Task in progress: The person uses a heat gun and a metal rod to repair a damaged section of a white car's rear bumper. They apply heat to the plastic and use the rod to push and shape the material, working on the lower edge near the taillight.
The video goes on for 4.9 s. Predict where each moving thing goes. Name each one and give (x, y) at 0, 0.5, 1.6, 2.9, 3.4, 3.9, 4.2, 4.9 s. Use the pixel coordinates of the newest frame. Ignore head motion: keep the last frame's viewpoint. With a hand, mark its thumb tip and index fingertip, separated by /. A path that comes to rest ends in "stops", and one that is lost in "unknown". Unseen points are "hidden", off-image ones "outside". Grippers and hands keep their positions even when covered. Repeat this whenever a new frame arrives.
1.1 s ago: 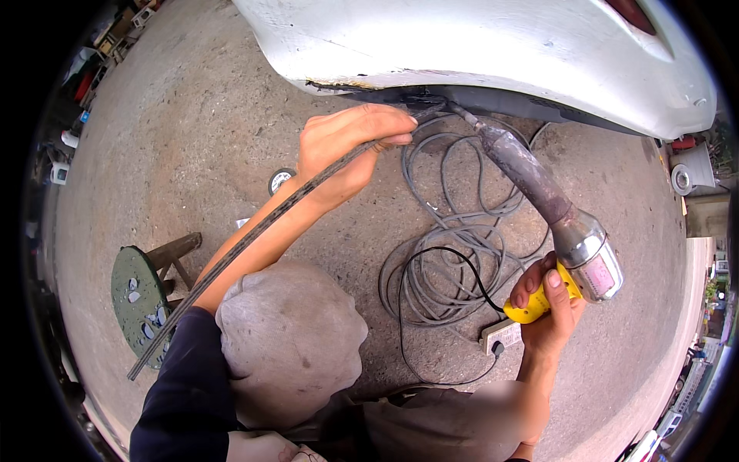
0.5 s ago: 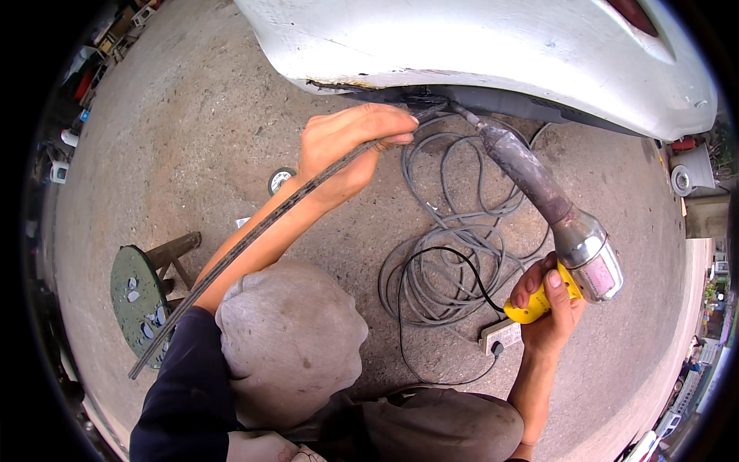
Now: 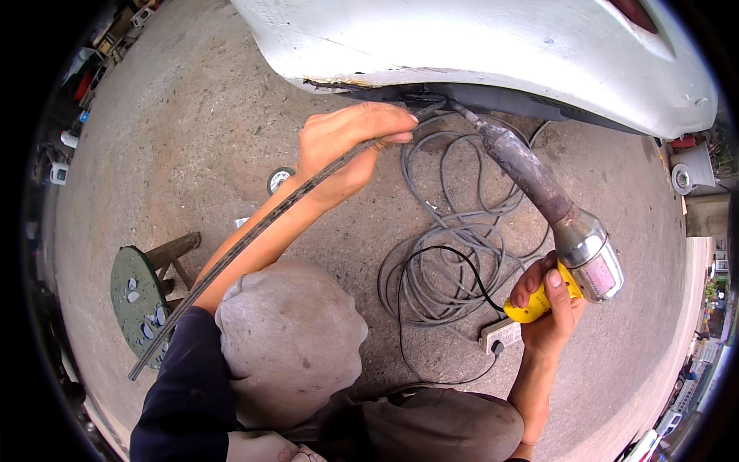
heat gun with yellow handle: (560, 217) (554, 220) (646, 366) (576, 227) (567, 212) stops
long thin dark rod: (261, 226) (279, 188) hidden (592, 152) (578, 145) (580, 142) (582, 140) (574, 137)
left hand: (388, 126)/(408, 121) (389, 123)/(402, 117) (471, 99)/(468, 115) (599, 151)/(609, 150) (598, 150)/(607, 152) (595, 145)/(603, 146) (593, 140)/(603, 146) (588, 136)/(596, 145)
right hand: (554, 272)/(546, 259) (544, 272)/(544, 258) (626, 379)/(620, 374) (550, 305)/(563, 289) (548, 285)/(560, 268) unknown

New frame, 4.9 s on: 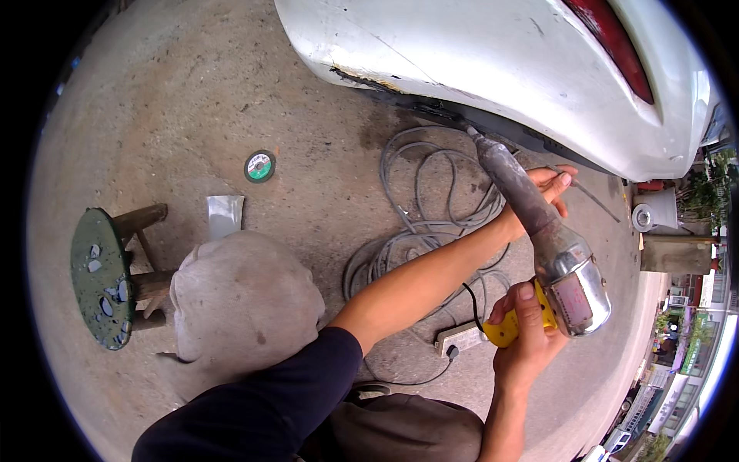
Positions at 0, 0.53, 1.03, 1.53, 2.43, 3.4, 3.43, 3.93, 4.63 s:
heat gun with yellow handle: (547, 234) (541, 235) (531, 225) (562, 262) (554, 264) (543, 294) (548, 294) (576, 312) (585, 430)
long thin dark rod: (557, 171) (552, 171) (497, 204) (451, 229) (429, 230) (414, 235) (418, 233) (424, 223) (386, 205)
left hand: (569, 173)/(574, 181) (565, 175)/(569, 183) (536, 203)/(542, 211) (455, 226)/(461, 220) (427, 211)/(440, 218) (419, 220)/(424, 226) (417, 219)/(422, 225) (431, 228)/(428, 223) (388, 185)/(389, 186)
right hand: (525, 285)/(534, 273) (518, 285)/(527, 276) (510, 280)/(515, 268) (542, 313)/(546, 299) (527, 326)/(538, 306) (530, 346)/(522, 352) (531, 348)/(523, 353) (556, 360)/(562, 344) (569, 427)/(563, 423)

